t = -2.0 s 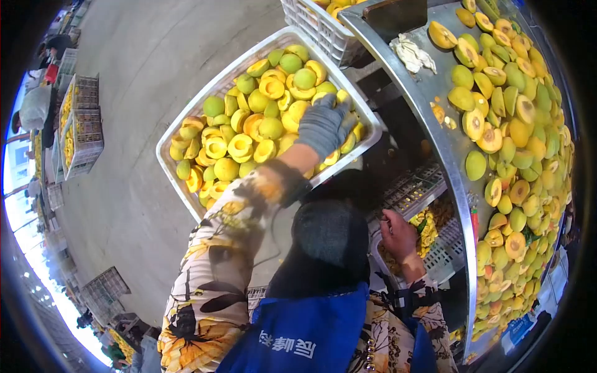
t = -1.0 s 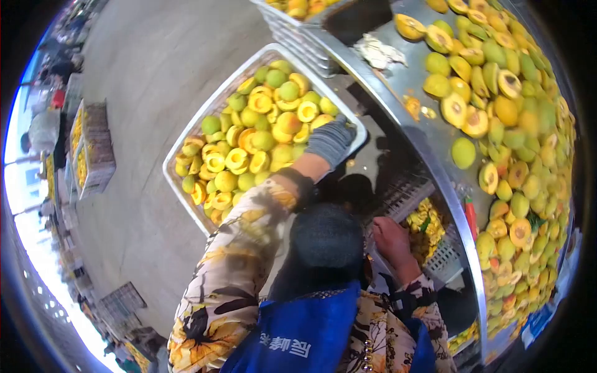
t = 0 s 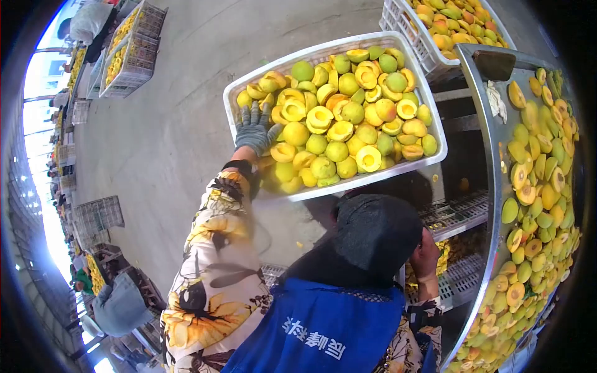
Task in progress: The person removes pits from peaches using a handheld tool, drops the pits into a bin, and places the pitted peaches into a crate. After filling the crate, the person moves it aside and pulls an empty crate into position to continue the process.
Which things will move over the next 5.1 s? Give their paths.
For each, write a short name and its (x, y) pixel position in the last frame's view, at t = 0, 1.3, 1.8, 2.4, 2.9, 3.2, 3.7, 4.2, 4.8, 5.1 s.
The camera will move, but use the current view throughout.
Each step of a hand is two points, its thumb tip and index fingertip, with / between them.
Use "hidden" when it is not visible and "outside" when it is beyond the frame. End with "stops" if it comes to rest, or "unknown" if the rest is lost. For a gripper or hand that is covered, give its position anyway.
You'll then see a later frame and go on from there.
left hand: (278, 126)/(265, 103) (311, 177)/(306, 146) (312, 138)/(323, 125) (318, 129)/(316, 116) unknown
right hand: (417, 238)/(419, 228) (419, 256)/(421, 250) (420, 258)/(423, 252) (416, 256)/(417, 251) (421, 251)/(423, 245) (417, 249)/(419, 244) (410, 242)/(409, 236) (404, 242)/(406, 239) (405, 239)/(405, 235) (402, 240)/(405, 232)

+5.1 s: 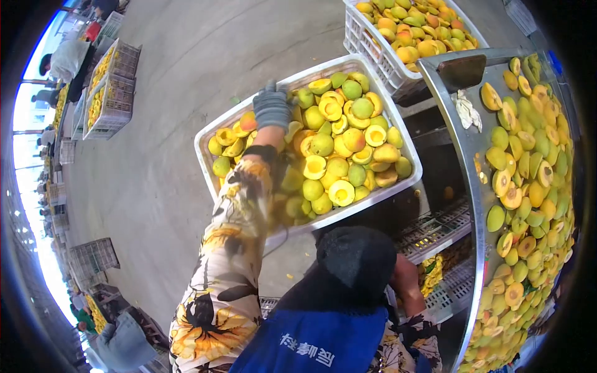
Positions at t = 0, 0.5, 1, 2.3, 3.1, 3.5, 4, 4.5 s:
left hand: (289, 93)/(279, 83) (312, 115)/(297, 90) (268, 144)/(247, 128) (420, 135)/(415, 98) (417, 150)/(413, 133) (487, 251)/(497, 238) (505, 235)/(505, 223) (501, 224)/(498, 218)
right hand: (385, 266)/(388, 257) (394, 270)/(394, 263) (394, 273)/(394, 266) (417, 295)/(424, 284) (494, 320)/(500, 315) (467, 330)/(484, 314) (471, 324)/(482, 311) (469, 324)/(482, 310)

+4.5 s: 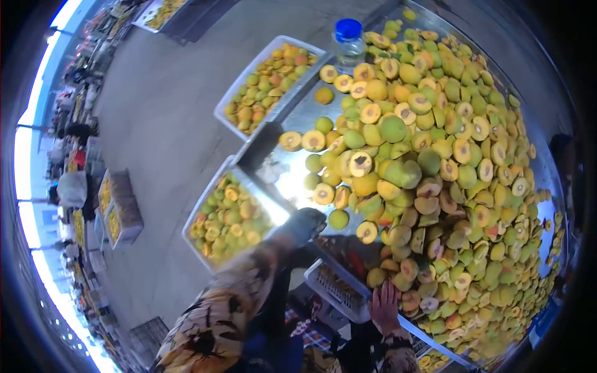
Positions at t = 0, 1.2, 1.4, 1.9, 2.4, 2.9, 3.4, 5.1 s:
left hand: (324, 227)/(322, 223) (165, 311)/(165, 311) (179, 343)/(180, 346) (186, 371)/(187, 371) (177, 363)/(179, 363) outside (160, 369)/(163, 371) (119, 260)/(119, 257)
right hand: (370, 302)/(378, 289) outside outside outside outside outside outside outside

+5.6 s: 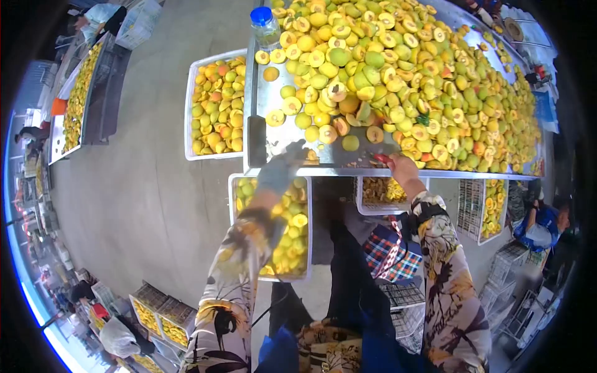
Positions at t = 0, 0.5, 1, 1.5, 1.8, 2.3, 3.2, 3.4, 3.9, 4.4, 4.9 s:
red-handled pitting tool: (383, 160) (378, 156) (332, 189) (318, 215) (314, 218) (332, 214) (364, 213) (389, 222) (349, 240) (332, 242) (324, 245)
yellow-green peach half: (312, 133) (314, 133) (308, 169) (300, 198) (297, 202) (319, 197) (355, 200) (350, 236) hidden hidden hidden
left hand: (295, 168)/(293, 153) (320, 137)/(313, 125) (297, 155)/(311, 157) (291, 185)/(297, 181) (298, 190)/(298, 184) (310, 178)/(320, 180) (349, 184)/(357, 195) (340, 221)/(347, 229) (271, 270)/(265, 269) (274, 263)/(263, 259) (273, 259)/(260, 257)
right hand: (389, 164)/(391, 159) (384, 158)/(385, 150) (341, 194)/(346, 180) (322, 224)/(324, 209) (321, 228)/(322, 215) (341, 224)/(344, 215) (368, 217)/(362, 215) (395, 209)/(393, 212) (335, 246)/(337, 245) (316, 252)/(316, 249) (311, 248)/(313, 243)

